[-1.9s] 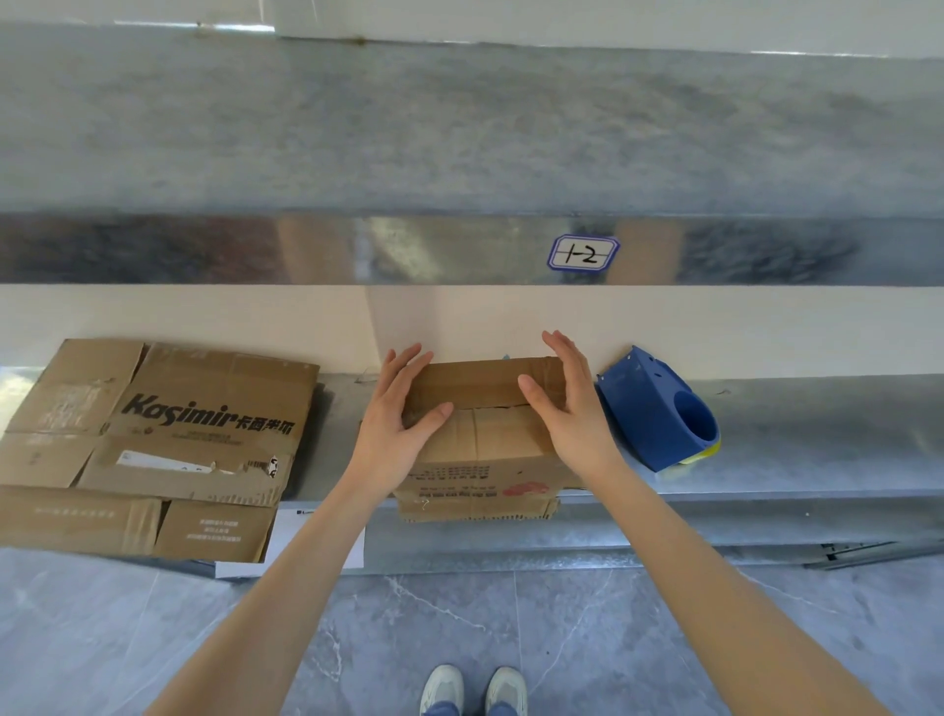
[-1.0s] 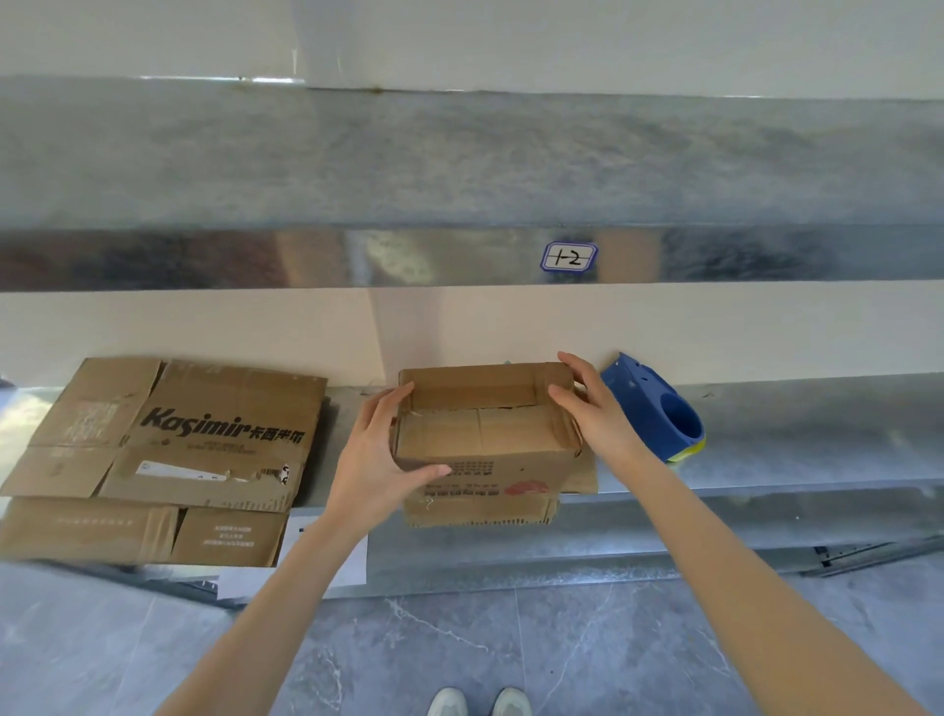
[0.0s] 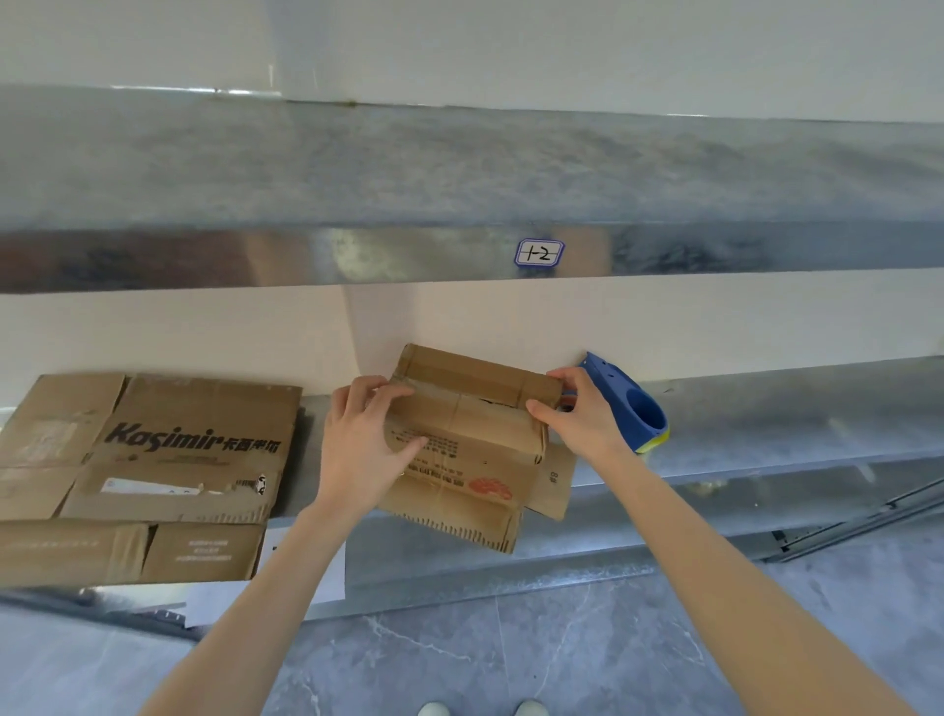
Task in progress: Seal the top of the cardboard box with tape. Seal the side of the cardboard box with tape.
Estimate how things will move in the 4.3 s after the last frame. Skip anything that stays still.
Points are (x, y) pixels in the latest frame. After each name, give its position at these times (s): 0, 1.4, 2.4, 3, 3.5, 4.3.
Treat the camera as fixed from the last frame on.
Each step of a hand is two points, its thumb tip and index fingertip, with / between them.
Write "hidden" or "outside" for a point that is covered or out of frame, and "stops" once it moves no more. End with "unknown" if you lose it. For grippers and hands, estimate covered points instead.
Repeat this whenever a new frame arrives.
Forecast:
small brown cardboard box: (472, 441) (472, 440) (488, 431) (499, 431) (491, 431) (491, 431)
blue tape dispenser: (624, 404) (624, 404) (618, 401) (651, 386) (720, 416) (713, 454)
left hand: (423, 439)/(407, 392) (529, 449)/(451, 423) (537, 457)/(498, 424) (559, 439)/(534, 400) (603, 421)/(616, 383) (584, 443)/(608, 436)
right hand: (527, 399)/(545, 375) (544, 396)/(525, 372) (614, 419)/(589, 361) (636, 393)/(625, 340) (704, 439)/(695, 380) (704, 476)/(675, 419)

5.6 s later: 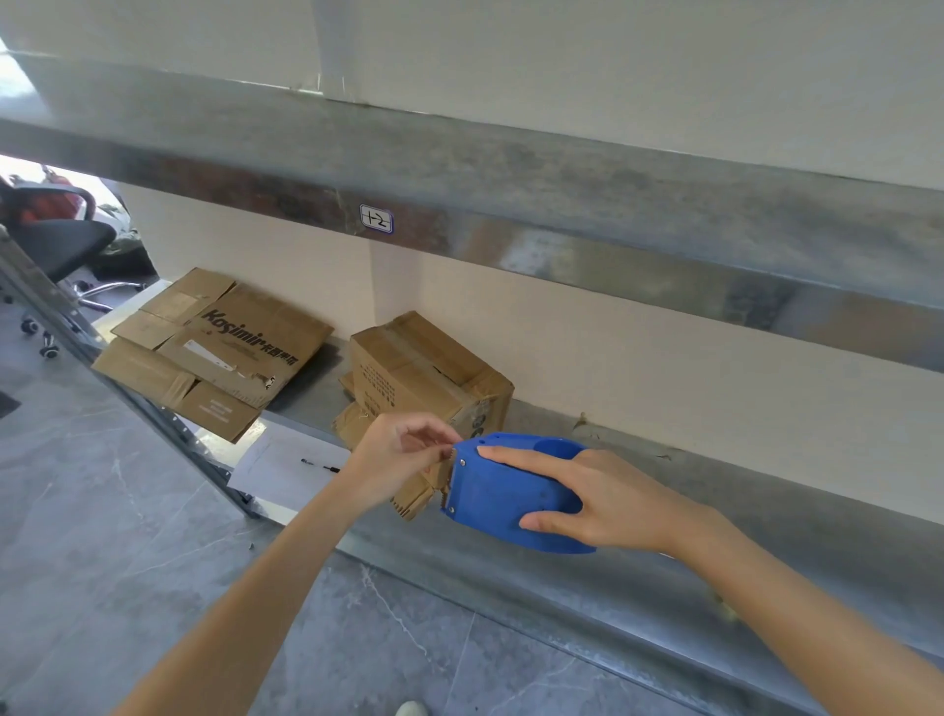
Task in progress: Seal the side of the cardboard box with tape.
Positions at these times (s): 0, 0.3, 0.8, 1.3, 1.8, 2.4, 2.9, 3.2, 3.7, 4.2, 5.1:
small brown cardboard box: (426, 400) (426, 400) (426, 400) (426, 400) (426, 400) (416, 401) (414, 398) (412, 397) (415, 400) (418, 408) (397, 421)
blue tape dispenser: (519, 492) (524, 476) (564, 457) (553, 451) (543, 449) (535, 445) (535, 438) (537, 440) (539, 427) (531, 436) (534, 420)
left hand: (450, 452)/(464, 441) (448, 436)/(459, 435) (409, 428)/(414, 425) (428, 426)/(421, 412) (439, 420)/(437, 389) (433, 431)/(431, 405) (431, 425)/(428, 407) (433, 410)/(429, 402) (460, 447)/(449, 403) (447, 459)/(456, 412) (412, 465)/(413, 420)
right hand: (515, 512)/(485, 441) (520, 494)/(487, 431) (558, 472)/(532, 410) (550, 464)/(520, 405) (547, 461)/(520, 400) (540, 465)/(507, 407) (543, 455)/(515, 395) (545, 457)/(515, 398) (544, 441)/(514, 383) (535, 456)/(495, 401) (537, 442)/(497, 393)

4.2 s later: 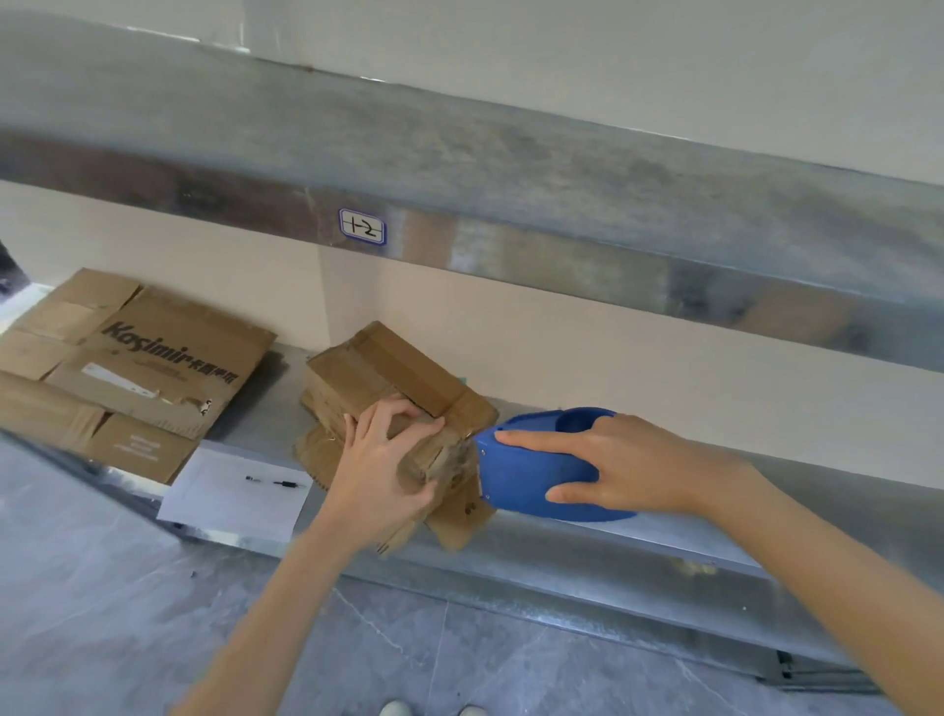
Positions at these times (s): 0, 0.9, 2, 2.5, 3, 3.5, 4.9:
small brown cardboard box: (395, 425) (373, 442) stops
blue tape dispenser: (550, 464) (551, 445) (529, 433) (512, 426) (544, 425) (543, 426) (554, 423)
left hand: (437, 481)/(441, 427) (398, 492)/(394, 442) (400, 491)/(394, 441) (402, 494)/(397, 439) (403, 493)/(396, 441) (402, 493)/(394, 441) (401, 481)/(395, 438)
right hand: (544, 476)/(498, 422) (543, 459)/(498, 411) (517, 435)/(480, 388) (503, 432)/(486, 378) (535, 432)/(539, 380) (539, 435)/(547, 398) (438, 454)/(423, 426)

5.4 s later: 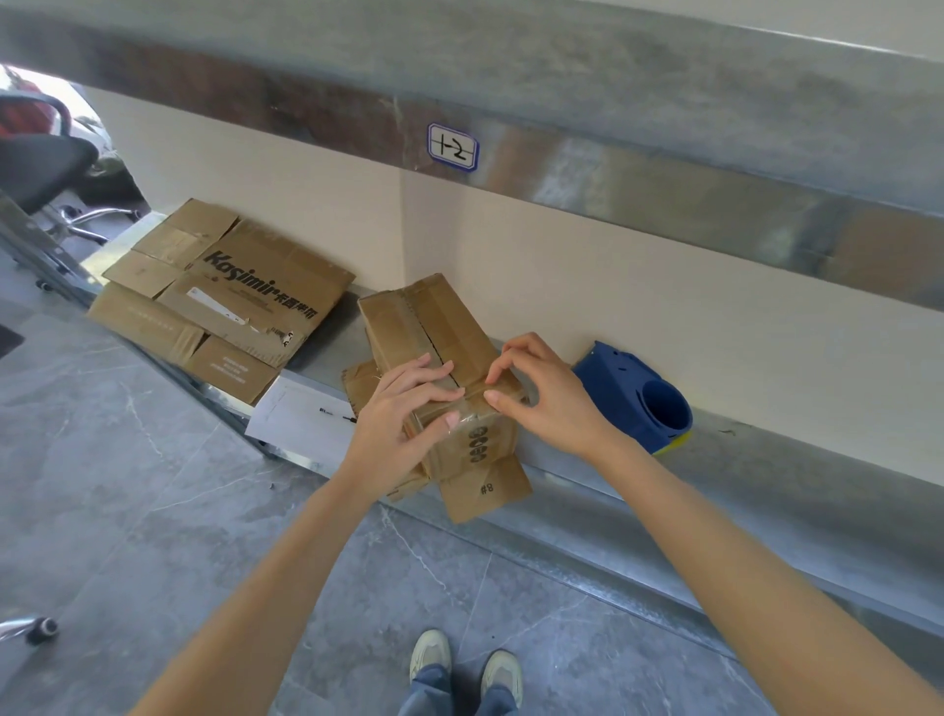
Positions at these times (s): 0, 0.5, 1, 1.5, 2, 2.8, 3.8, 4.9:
left hand: (458, 411)/(462, 393) (442, 416)/(458, 391) (431, 421)/(461, 391) (424, 425)/(462, 391) (428, 423)/(460, 396) (456, 437)/(460, 387) stops
right hand: (488, 393)/(490, 383) (500, 389)/(495, 380) (509, 397)/(497, 373) (514, 391)/(495, 369) (517, 390)/(491, 366) (506, 426)/(496, 376) (510, 419)/(502, 351) (505, 417)/(483, 364)

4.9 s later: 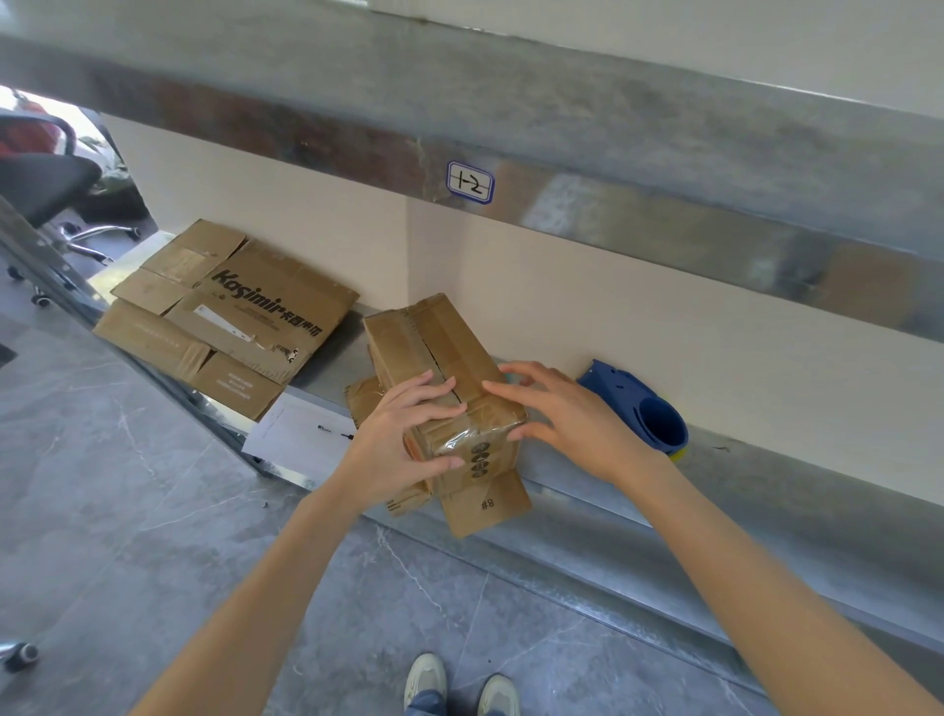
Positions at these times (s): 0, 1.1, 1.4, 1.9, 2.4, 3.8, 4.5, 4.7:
small brown cardboard box: (443, 407) (441, 409) (442, 408) (441, 409) (435, 406) (415, 430) (395, 411) (409, 415)
left hand: (464, 454)/(464, 401) (457, 425)/(463, 408) (472, 434)/(468, 410) (472, 444)/(466, 408) (456, 438)/(455, 380) (354, 472)/(349, 363) (391, 473)/(340, 401) (396, 473)/(354, 399)
right hand: (508, 433)/(486, 381) (489, 415)/(487, 390) (483, 433)/(487, 395) (483, 438)/(486, 397) (483, 434)/(484, 394) (478, 412)/(466, 362) (420, 471)/(419, 370) (436, 497)/(430, 374)

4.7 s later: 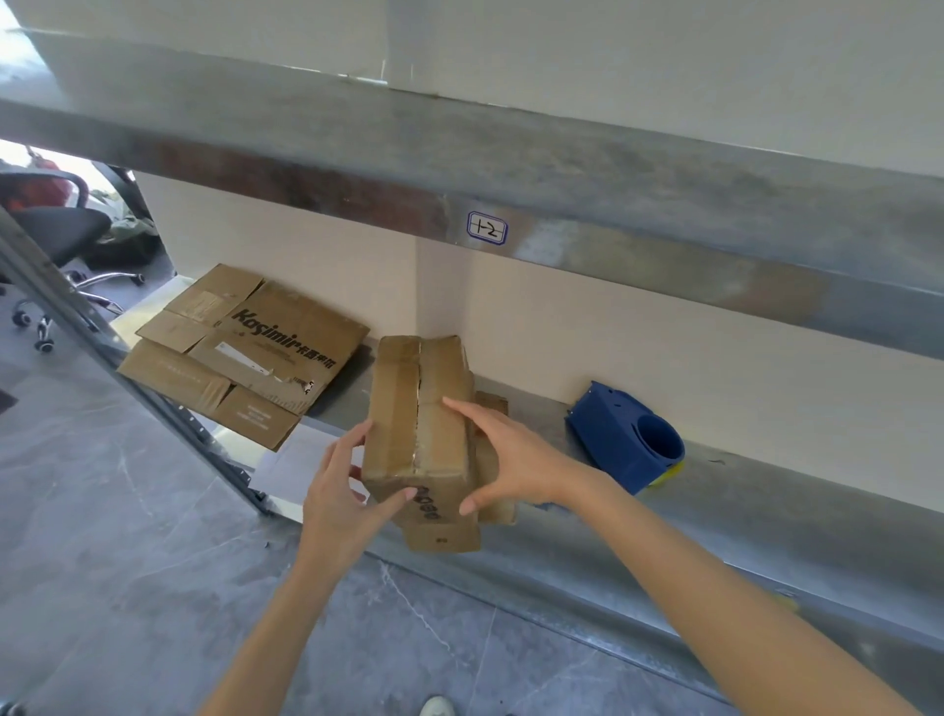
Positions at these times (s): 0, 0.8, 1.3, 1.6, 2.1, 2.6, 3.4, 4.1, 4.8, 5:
small brown cardboard box: (426, 435) (457, 419) (471, 414) (469, 424) (462, 428) (455, 423) (443, 389) (478, 414) (503, 426) (503, 426)
left hand: (415, 491)/(374, 422) (479, 466)/(435, 409) (513, 455)/(466, 403) (496, 488)/(453, 417) (489, 498)/(440, 426) (481, 482)/(437, 415) (457, 436)/(415, 371) (510, 466)/(464, 411) (526, 490)/(477, 442) (522, 495)/(475, 447)
right hand: (455, 511)/(445, 396) (512, 452)/(486, 396) (537, 437)/(509, 389) (579, 414)/(573, 385) (609, 443)/(619, 403) (502, 469)/(505, 411) (492, 427)/(503, 378) (612, 423)/(611, 400) (616, 444)/(613, 387) (619, 446)/(612, 385)

